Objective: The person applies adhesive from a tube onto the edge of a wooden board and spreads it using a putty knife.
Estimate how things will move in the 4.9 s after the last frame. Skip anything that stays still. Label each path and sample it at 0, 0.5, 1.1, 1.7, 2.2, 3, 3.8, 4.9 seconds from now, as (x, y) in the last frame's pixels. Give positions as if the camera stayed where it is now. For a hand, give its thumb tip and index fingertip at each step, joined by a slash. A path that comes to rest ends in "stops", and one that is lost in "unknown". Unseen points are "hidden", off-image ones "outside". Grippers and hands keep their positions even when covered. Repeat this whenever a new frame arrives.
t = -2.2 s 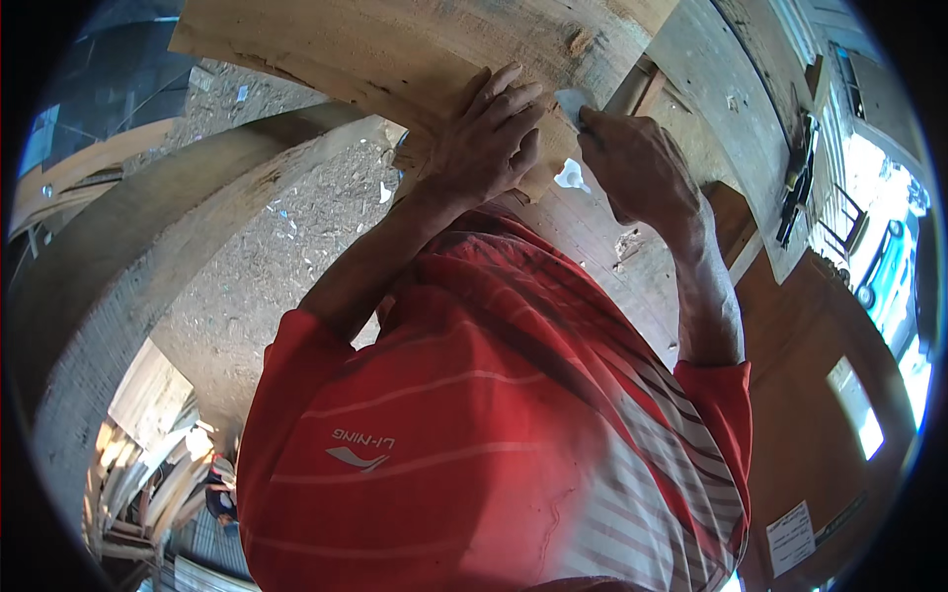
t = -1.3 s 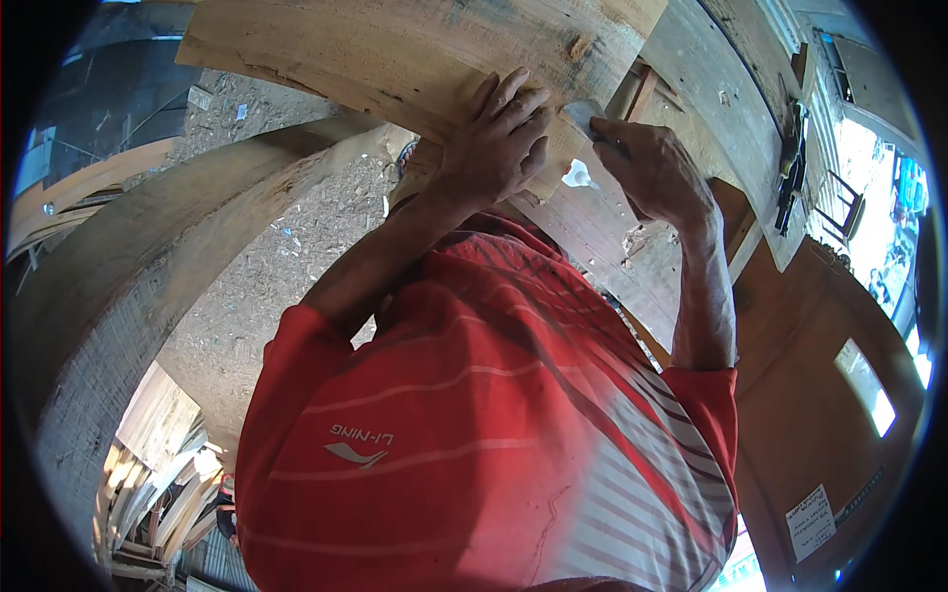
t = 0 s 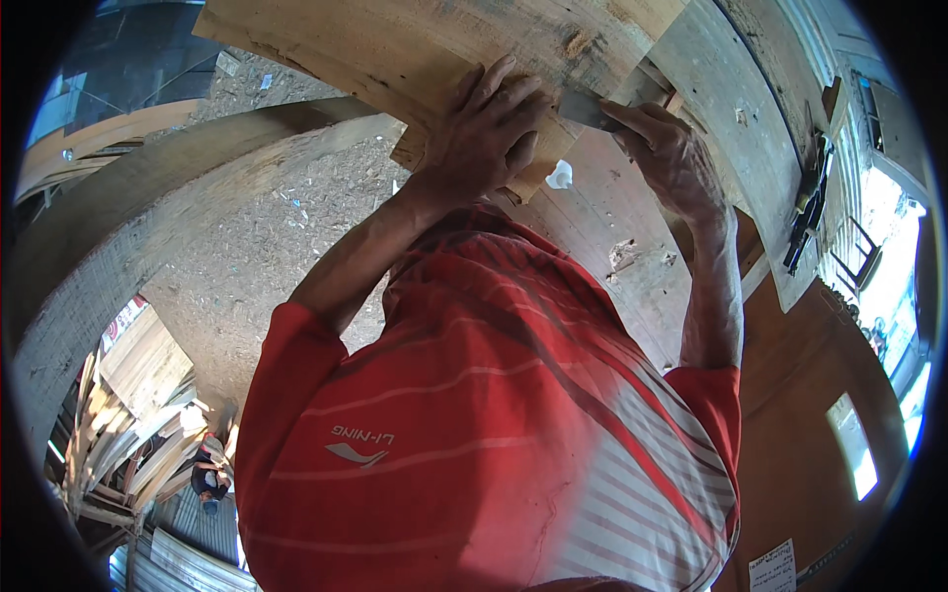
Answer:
putty knife with wooden handle: (598, 115) (609, 126) (609, 131) (612, 123) (595, 101) (593, 77) (596, 78) (592, 118)
left hand: (527, 132)/(546, 104) (529, 132)/(549, 99) (531, 135)/(553, 104) (527, 136)/(542, 87) (549, 65)/(564, 25) (539, 51)/(555, 24) (544, 63)/(566, 33) (524, 124)/(539, 88)
right hand: (622, 135)/(606, 107) (633, 153)/(623, 121) (630, 160)/(624, 129) (625, 159)/(626, 122) (608, 133)/(608, 104) (604, 105)/(600, 77) (612, 104)/(604, 77) (607, 154)/(599, 122)

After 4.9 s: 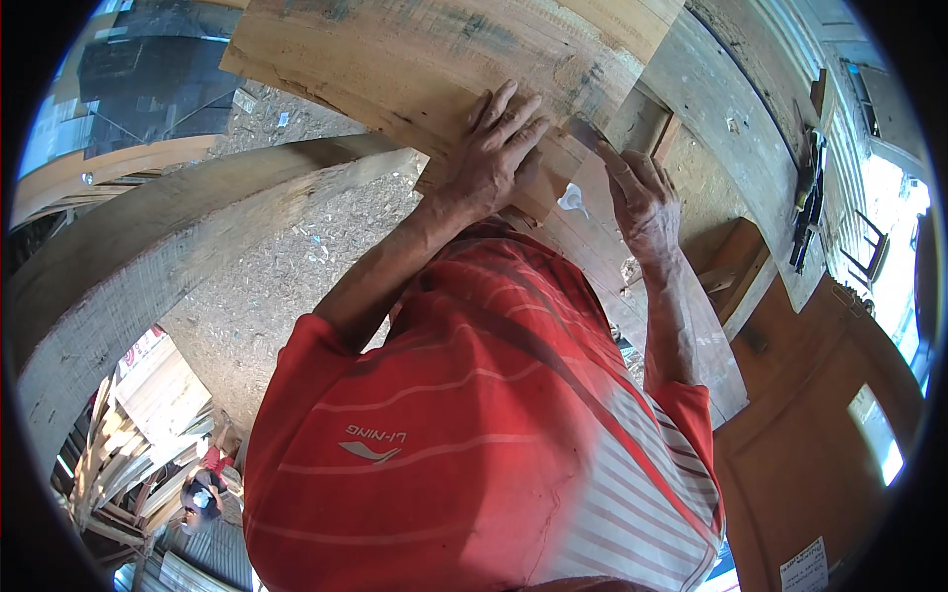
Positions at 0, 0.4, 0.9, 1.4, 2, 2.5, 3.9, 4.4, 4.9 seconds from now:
putty knife with wooden handle: (595, 142) (616, 148) (619, 155) (623, 163) (616, 162) (606, 155) (593, 153) (602, 153) (603, 168)
left hand: (535, 152)/(545, 119) (559, 173)/(567, 131) (554, 165)/(564, 131) (553, 167)/(562, 128) (553, 171)/(564, 131) (552, 175)/(556, 130) (520, 185)/(524, 145) (438, 164)/(435, 140) (437, 161)/(430, 138)
right hand: (611, 175)/(602, 146) (624, 179)/(623, 155) (624, 186)/(627, 162) (626, 193)/(632, 166) (620, 191)/(625, 164) (613, 184)/(615, 157) (603, 174)/(604, 149) (611, 174)/(611, 146) (612, 193)/(614, 164)

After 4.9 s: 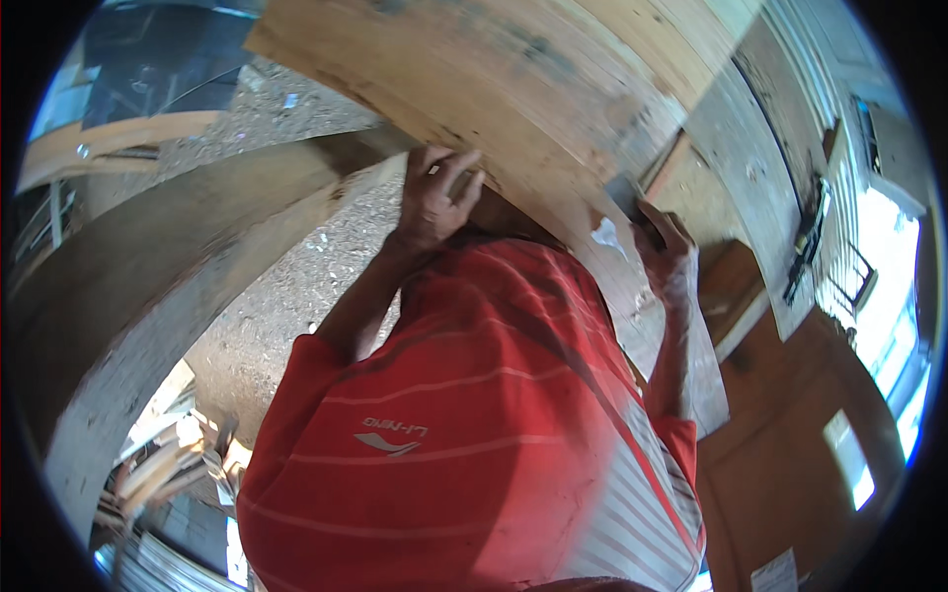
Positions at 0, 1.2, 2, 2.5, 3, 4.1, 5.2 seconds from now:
putty knife with wooden handle: (633, 204) (616, 159) (600, 129) (557, 180) (536, 168) (537, 213) (645, 300)
left hand: (477, 176)/(475, 154) (475, 175)/(477, 152) (475, 178)/(481, 157) (467, 182)/(478, 164) (463, 182)/(475, 168) (462, 185)/(478, 170) (465, 176)/(447, 159)
right hand: (637, 229)/(643, 202) (622, 180)/(624, 155) (590, 135)/(596, 149) (542, 193)/(557, 185) (522, 184)/(545, 168) (528, 243)/(547, 209) (628, 317)/(642, 298)

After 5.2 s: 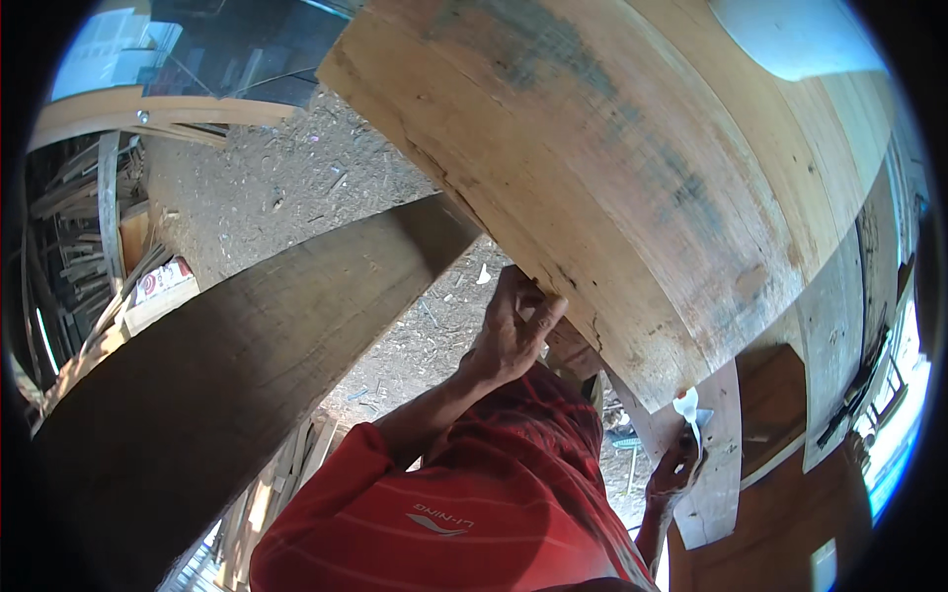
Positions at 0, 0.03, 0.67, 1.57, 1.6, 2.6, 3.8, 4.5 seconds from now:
small white glue bottle: (687, 406) (687, 406) (687, 406) (687, 406) (687, 406) (687, 406) (687, 406) (712, 396)
left hand: (559, 304)/(541, 272) (558, 303)/(541, 269) (572, 310)/(550, 258) (536, 299)/(515, 252) (538, 300)/(516, 251) (521, 293)/(501, 244) (531, 291)/(524, 256) (539, 268)/(535, 242)
right hand: (675, 443)/(694, 428) (675, 444)/(694, 429) (687, 442)/(703, 430) (666, 432)/(700, 416) (666, 433)/(699, 418) (663, 436)/(692, 420) (655, 427)/(704, 413) (692, 379)/(713, 370)

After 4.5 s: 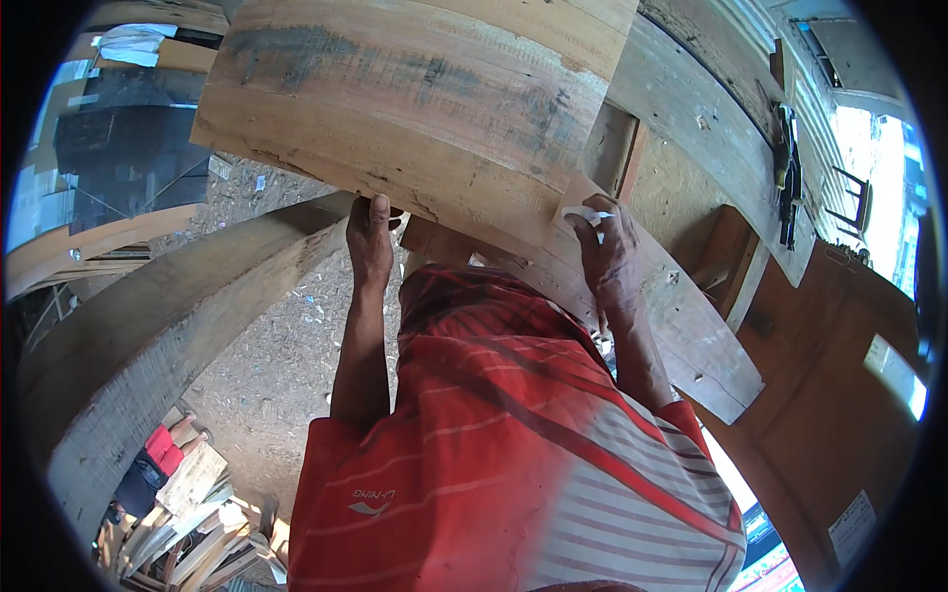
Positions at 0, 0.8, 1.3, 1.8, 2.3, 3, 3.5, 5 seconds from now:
small white glue bottle: (584, 216) (612, 148) (611, 137) (605, 134) (603, 133) (605, 134) (605, 137) (608, 148)
right hand: (572, 224)/(586, 204) (599, 148)/(605, 142) (602, 134)/(607, 136) (597, 129)/(602, 134) (595, 129)/(601, 133) (597, 128)/(603, 132) (595, 131)/(601, 137) (600, 143)/(603, 148)

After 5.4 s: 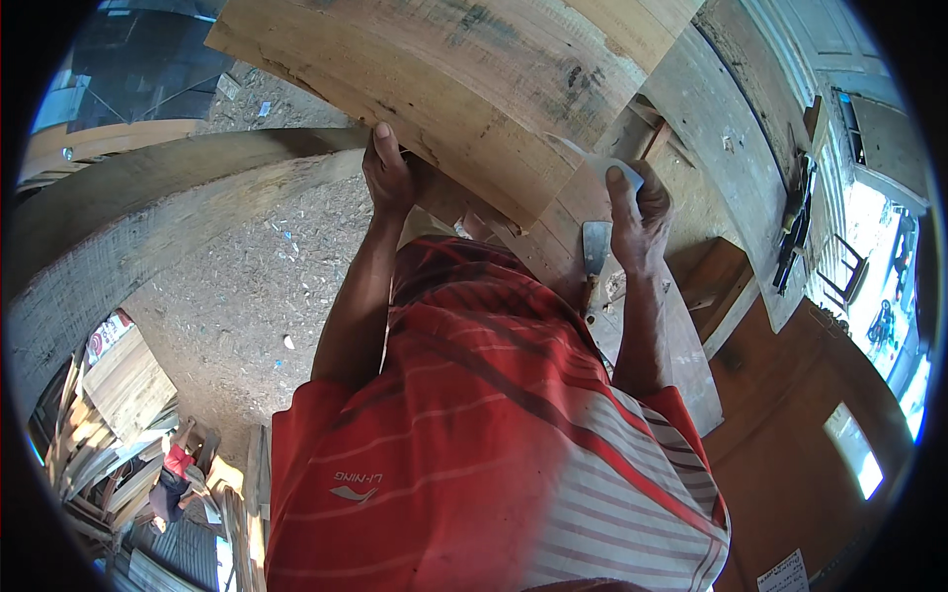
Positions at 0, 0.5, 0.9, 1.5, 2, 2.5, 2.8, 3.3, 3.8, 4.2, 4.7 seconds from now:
small white glue bottle: (616, 172) (607, 175) (609, 176) (614, 180) (617, 185) (622, 191) (625, 194) (628, 197) (631, 200) (634, 203) (629, 187)
right hand: (612, 168)/(607, 176) (600, 172)/(598, 178) (601, 174)/(599, 180) (605, 178)/(603, 184) (608, 182)/(609, 189) (612, 186)/(612, 194) (615, 190)/(616, 198) (618, 194)/(619, 204) (621, 197)/(624, 207) (626, 202)/(627, 211) (621, 183)/(618, 190)

